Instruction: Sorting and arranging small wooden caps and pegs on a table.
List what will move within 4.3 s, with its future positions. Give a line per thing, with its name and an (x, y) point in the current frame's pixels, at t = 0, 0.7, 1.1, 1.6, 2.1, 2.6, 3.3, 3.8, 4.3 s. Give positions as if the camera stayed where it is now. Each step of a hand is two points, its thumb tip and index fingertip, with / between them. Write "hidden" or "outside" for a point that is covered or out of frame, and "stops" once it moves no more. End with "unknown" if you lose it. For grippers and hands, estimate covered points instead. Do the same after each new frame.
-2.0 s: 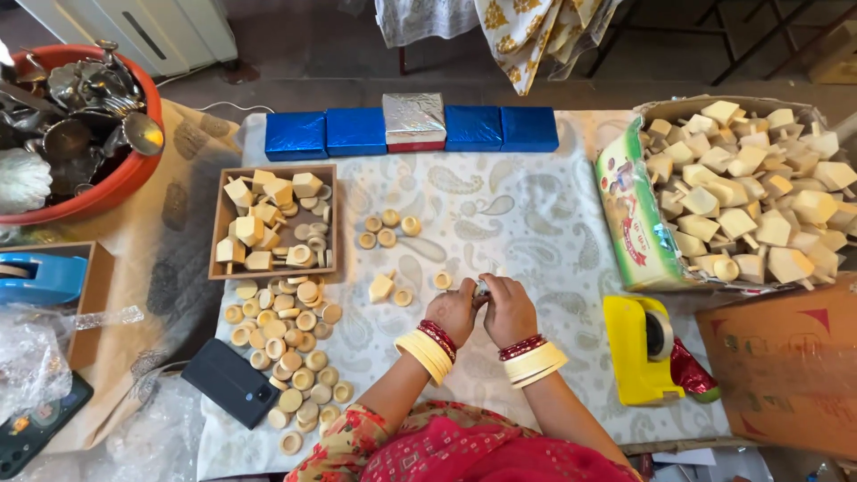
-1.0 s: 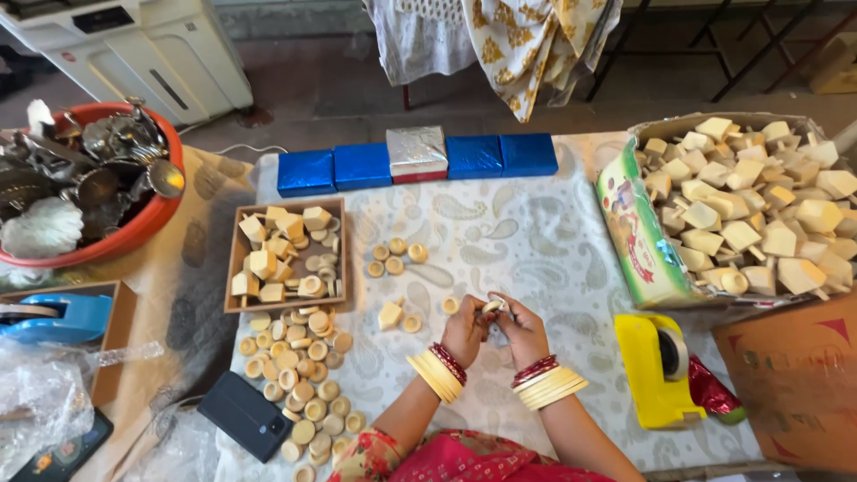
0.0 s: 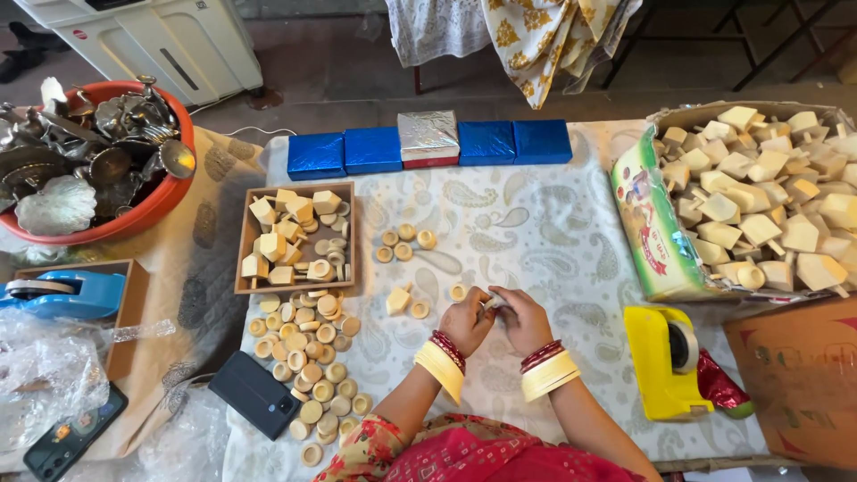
round wooden cap: (489, 300) (491, 294) (489, 293) (484, 295) (474, 297) (390, 269) (380, 256) stops
small white cloth: (497, 304) (500, 313) (496, 316) (494, 304) (489, 301) (511, 339) stops
left hand: (491, 308)/(486, 299) (489, 304)/(484, 299) (484, 304)/(481, 300) (483, 304)/(479, 298) (480, 306)/(478, 295) (403, 272)/(395, 270) (380, 259)/(379, 266) (377, 274)/(376, 269) (414, 295)/(399, 288)
right hand: (501, 307)/(492, 285) (498, 303)/(490, 281) (493, 306)/(486, 286) (496, 309)/(485, 286) (493, 307)/(482, 287) (513, 332)/(508, 321) stops

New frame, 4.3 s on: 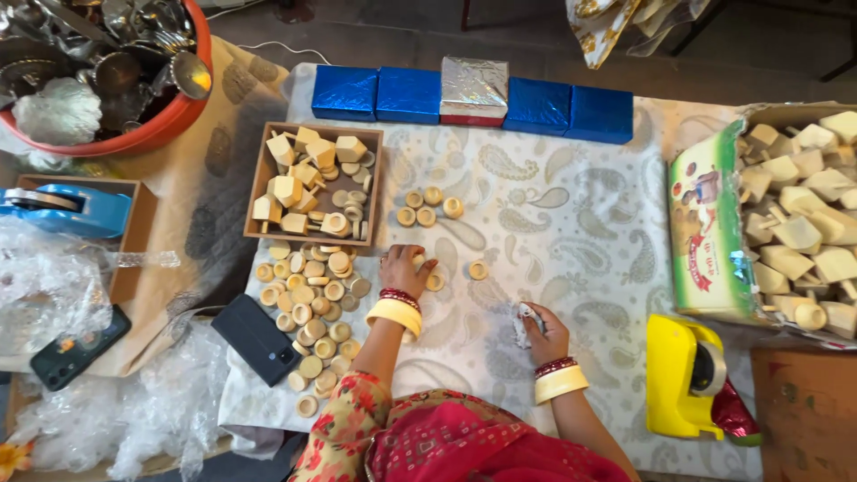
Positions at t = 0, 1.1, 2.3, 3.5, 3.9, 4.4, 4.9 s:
round wooden cap: (434, 283) (479, 300) (478, 298) (472, 300) (471, 297) (472, 298) (478, 301)
small white cloth: (525, 323) (512, 308) (486, 287) (489, 294) (492, 291) (486, 294) (506, 304)
wooden spinning top with peg: (418, 262) (387, 310) stops
left hand: (432, 259)/(416, 249) (480, 313)/(477, 281) (479, 310)/(475, 286) (481, 310)/(476, 287) (477, 308)/(475, 287) (474, 310)/(479, 283) (480, 305)/(481, 294)
right hand: (526, 315)/(524, 303) (512, 302)/(514, 288) (493, 292)/(488, 284) (501, 311)/(483, 301) (495, 306)/(486, 298) (494, 311)/(479, 297) (501, 309)/(501, 298)

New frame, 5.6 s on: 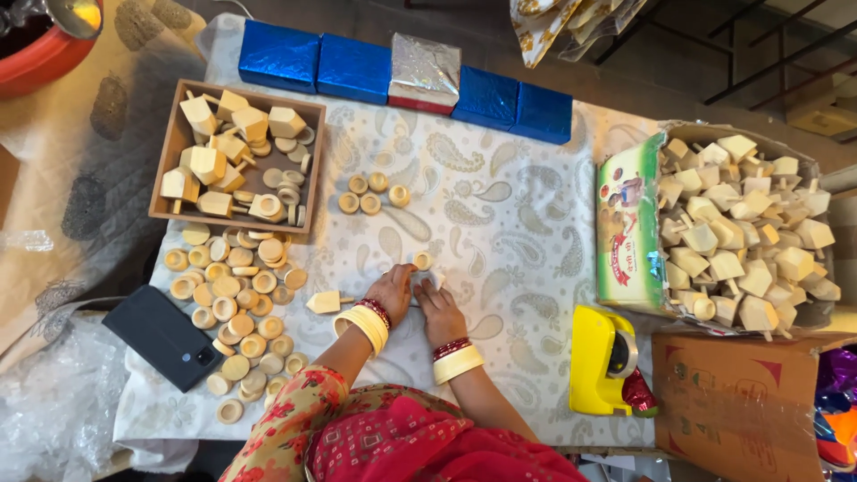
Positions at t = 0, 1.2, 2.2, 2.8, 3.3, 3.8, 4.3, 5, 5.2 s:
round wooden cap: hidden (424, 290) (416, 290) (419, 285) (409, 274) (360, 225) hidden hidden hidden
small white cloth: (427, 281) (455, 286) (428, 288) (465, 314) (470, 312) (464, 317) stops
left hand: (405, 284)/(411, 265) (408, 295)/(420, 279) (407, 293)/(419, 272) (421, 299)/(419, 276) (405, 280)/(404, 273) (353, 230)/(353, 225) (334, 189)/(331, 184) (371, 222)/(372, 217) (409, 256)/(399, 229)
right hand: (429, 306)/(417, 285) (448, 289)/(449, 273) (429, 306)/(417, 285) (463, 319)/(459, 310) (468, 317)/(461, 309) (465, 323)/(460, 314) stops

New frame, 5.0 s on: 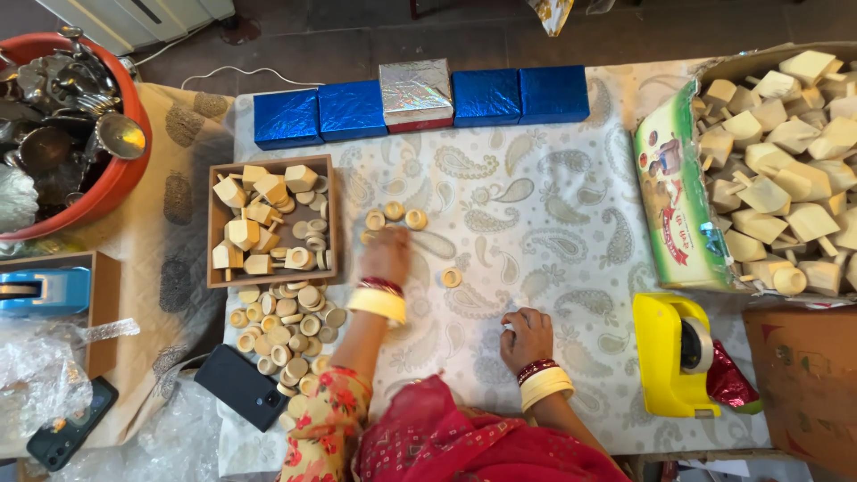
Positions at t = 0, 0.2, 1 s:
left hand: (406, 245)/(407, 240) (448, 272)/(434, 247) (379, 234)/(380, 225)

